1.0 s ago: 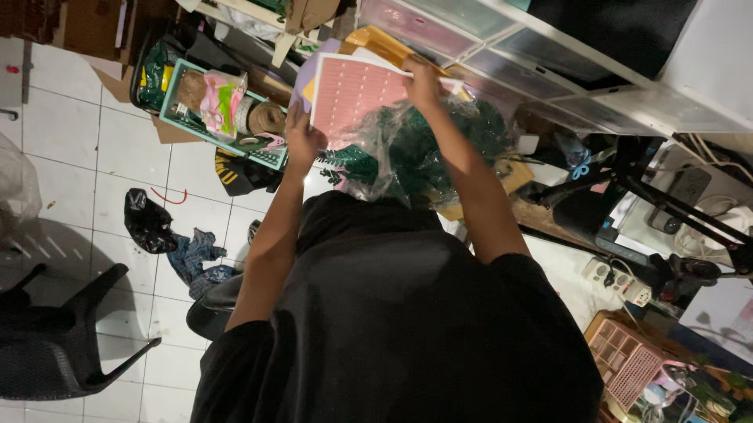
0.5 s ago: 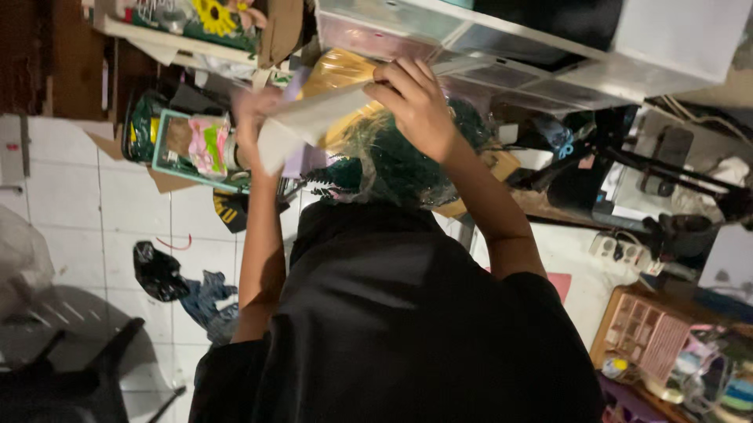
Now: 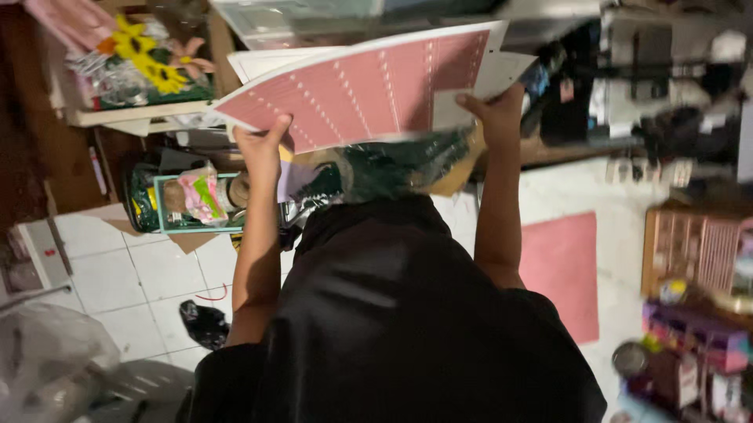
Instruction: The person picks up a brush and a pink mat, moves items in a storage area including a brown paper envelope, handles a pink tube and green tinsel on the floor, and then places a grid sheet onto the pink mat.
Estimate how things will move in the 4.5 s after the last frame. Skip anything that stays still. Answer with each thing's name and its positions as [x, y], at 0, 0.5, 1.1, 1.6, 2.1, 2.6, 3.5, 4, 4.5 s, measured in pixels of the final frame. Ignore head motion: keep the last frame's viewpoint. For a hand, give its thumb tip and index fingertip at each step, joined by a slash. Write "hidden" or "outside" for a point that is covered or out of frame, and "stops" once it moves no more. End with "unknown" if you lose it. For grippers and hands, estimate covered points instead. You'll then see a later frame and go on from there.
stack of pink grid sheets: [367, 89] [501, 155] [610, 279] [589, 297] [582, 294] [561, 295] [566, 298] [562, 302] [558, 300]
left hand: [289, 119]/[272, 110] [423, 147]/[421, 144] [578, 239]/[581, 230] [571, 256]/[585, 237] [582, 248]/[588, 227] [578, 260]/[594, 245] [569, 268]/[573, 256] [571, 277]/[579, 267] [567, 274]/[569, 263]
right hand: [460, 102]/[477, 76] [539, 207]/[546, 208] [593, 329]/[600, 335] [570, 333]/[579, 336] [555, 332]/[562, 334] [535, 342]/[544, 341] [522, 339]/[528, 344] [513, 339]/[520, 345] [511, 338]/[517, 342]

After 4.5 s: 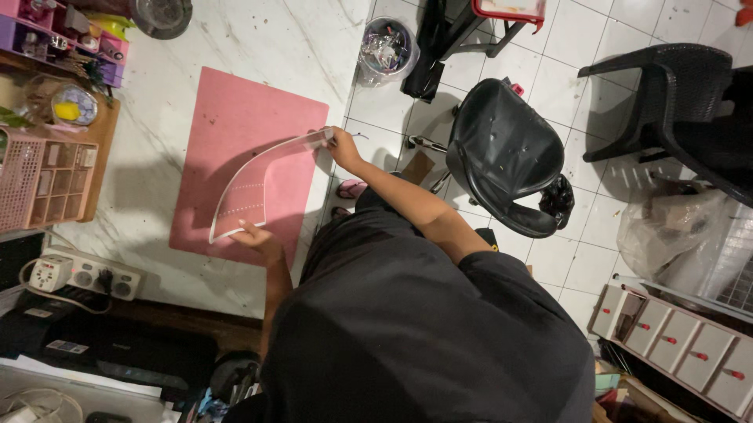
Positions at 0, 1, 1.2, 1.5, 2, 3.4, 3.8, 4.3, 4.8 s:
left hand: [238, 217]/[229, 218] [238, 218]/[226, 216] [237, 218]/[227, 217] [237, 218]/[231, 216] [238, 217]/[233, 217] [238, 217]/[232, 217] [235, 216]/[213, 223] [237, 233]/[227, 238] [242, 235]/[230, 242]
right hand: [323, 141]/[319, 133] [322, 141]/[318, 133] [321, 141]/[318, 131] [321, 142]/[319, 132] [322, 141]/[319, 131] [321, 141]/[319, 133] [321, 134]/[322, 124] [317, 140]/[307, 120] [326, 152]/[319, 143]

